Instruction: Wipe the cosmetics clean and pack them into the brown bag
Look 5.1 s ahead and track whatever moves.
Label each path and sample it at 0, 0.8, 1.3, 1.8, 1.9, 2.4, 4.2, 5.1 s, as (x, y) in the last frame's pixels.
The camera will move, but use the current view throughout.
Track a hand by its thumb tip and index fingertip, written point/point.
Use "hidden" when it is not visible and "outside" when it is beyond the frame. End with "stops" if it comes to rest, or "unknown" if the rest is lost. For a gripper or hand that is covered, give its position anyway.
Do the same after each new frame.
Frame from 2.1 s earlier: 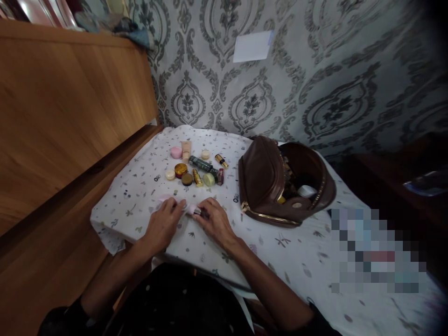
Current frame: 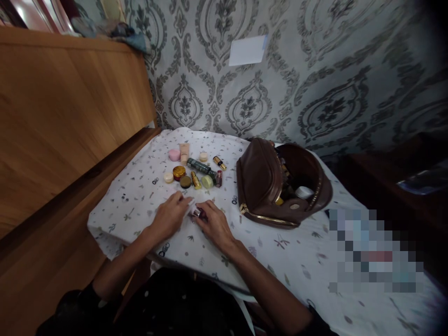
pink cosmetic tube: (190, 208) (189, 206) (186, 200) (187, 197) (191, 192) (208, 188) (281, 163) (285, 161)
white wipe: (189, 205) (180, 199) (170, 195) (181, 199) (187, 204) (190, 200) hidden (201, 204)
left hand: (183, 206)/(190, 200) (178, 202)/(183, 195) (171, 188)/(171, 180) (182, 187)/(182, 183) (189, 190)/(190, 188) (202, 207)/(199, 194) unknown
right hand: (196, 217)/(193, 210) (195, 212)/(193, 208) (197, 205)/(197, 211) (192, 210)/(196, 211) (194, 209)/(198, 210) (213, 200)/(214, 189) (299, 158)/(291, 153) (248, 187)/(238, 186)

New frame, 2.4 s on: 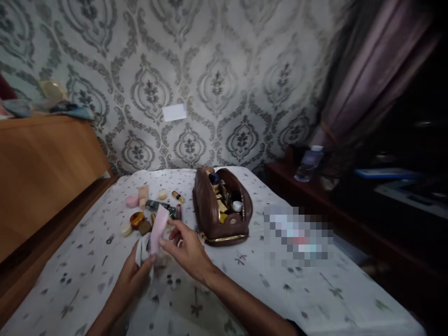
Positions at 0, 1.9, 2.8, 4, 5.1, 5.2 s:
pink cosmetic tube: (159, 230) (216, 187) stops
dark green bottle: (157, 206) (157, 206) (157, 206) (167, 203) (144, 259) (144, 258)
white wipe: (143, 249) hidden (158, 249) (163, 202) (128, 275) (129, 272)
right hand: (161, 241)/(164, 229) (224, 181)/(219, 179) (188, 218)/(182, 219) (165, 220)/(167, 212) (164, 264)/(160, 255) (163, 264)/(160, 256)

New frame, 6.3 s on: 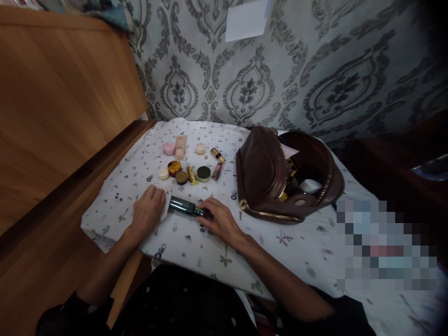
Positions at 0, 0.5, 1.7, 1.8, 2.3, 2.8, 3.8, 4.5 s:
dark green bottle: (184, 206) (184, 207) (185, 219) (183, 218) (175, 221) (175, 221) (180, 226) (177, 216)
white wipe: (165, 203) (164, 204) (177, 211) (171, 210) (158, 214) (155, 214) (174, 219) (164, 211)
left hand: (163, 194)/(162, 198) (162, 193)/(162, 197) (185, 230)/(177, 209) (180, 229)/(172, 209) (169, 228)/(158, 213) (166, 225)/(152, 214) (185, 235)/(177, 218) (173, 221)/(167, 207)
right hand: (197, 217)/(197, 212) (195, 218)/(195, 212) (194, 224)/(196, 217) (193, 225)/(195, 218) (194, 227)/(191, 218) (193, 224)/(191, 220) (193, 230)/(191, 223) (193, 222)/(191, 215)

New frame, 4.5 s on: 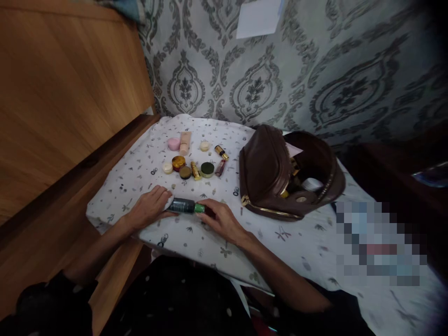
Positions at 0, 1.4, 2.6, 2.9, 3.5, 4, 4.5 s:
dark green bottle: (183, 205) (185, 209) (186, 191) (189, 187) (196, 185) (189, 188) (393, 207)
white wipe: (168, 203) (171, 206) (167, 194) (184, 193) (205, 213) (178, 202) (215, 213)
left hand: (176, 212)/(170, 199) (182, 219)/(177, 201) (160, 166)/(174, 177) (168, 163)/(186, 171) (216, 200)/(208, 191) (171, 179)/(170, 171) (223, 187)/(212, 186)
right hand: (196, 214)/(194, 208) (197, 212)/(197, 214) (199, 211)/(201, 203) (199, 210)/(202, 208) (208, 205)/(209, 205) (210, 206)/(214, 200) (421, 223)/(440, 193)

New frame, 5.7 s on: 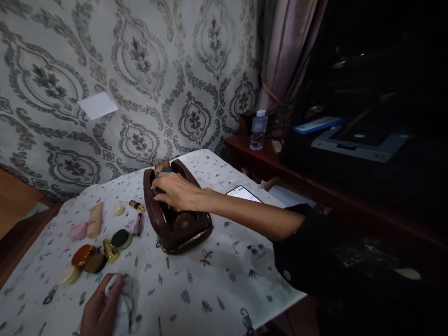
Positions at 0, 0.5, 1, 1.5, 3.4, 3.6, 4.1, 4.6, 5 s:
white wipe: (122, 301) (123, 297) (123, 291) (117, 299) (72, 259) (71, 264) (75, 245) (135, 219) (139, 215)
left hand: (124, 276)/(124, 285) (122, 283)/(121, 276) (124, 283)/(125, 272) (119, 287)/(126, 283) (83, 256)/(84, 249) (83, 255)/(79, 262) (76, 246)/(79, 247) (143, 218)/(134, 222) (142, 220)/(138, 221)
right hand: (154, 197)/(154, 193) (163, 192)/(156, 189) (162, 191)/(152, 186) (163, 192)/(153, 182) (105, 287)/(114, 298) (106, 288)/(115, 300) (109, 289)/(115, 302) (99, 330)/(115, 320) (99, 329)/(114, 319)

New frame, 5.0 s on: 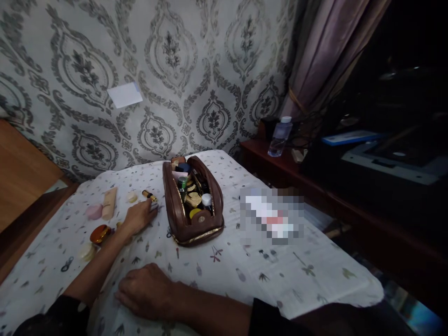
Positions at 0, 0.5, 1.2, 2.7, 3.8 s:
white wipe: (153, 204) (146, 204) (97, 229) (137, 259) (125, 267)
round green jar: (134, 225) (134, 225) (134, 225) (144, 259) (142, 258)
left hand: (155, 209)/(151, 210) (148, 205)/(146, 206) (100, 229)/(102, 225) (137, 265)/(140, 246) (119, 281)/(126, 254)
right hand: (114, 302)/(127, 296) (120, 293)/(126, 297) (119, 289)/(126, 297) (141, 274)/(137, 238) (132, 278)/(129, 254)

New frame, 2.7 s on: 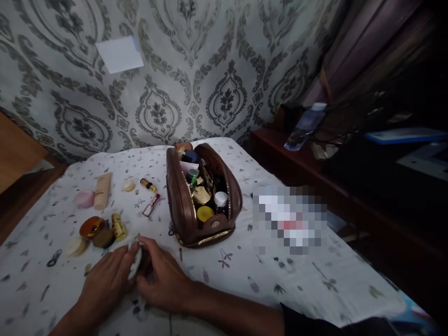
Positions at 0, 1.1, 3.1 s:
white wipe: (135, 261) (122, 270) (98, 294)
round green jar: (143, 259) (138, 259) (120, 273)
left hand: (135, 269)/(138, 246) (114, 286)/(122, 255) (93, 269)/(114, 272)
right hand: (140, 281)/(136, 238) (130, 282)/(125, 255) (108, 304)/(114, 267)

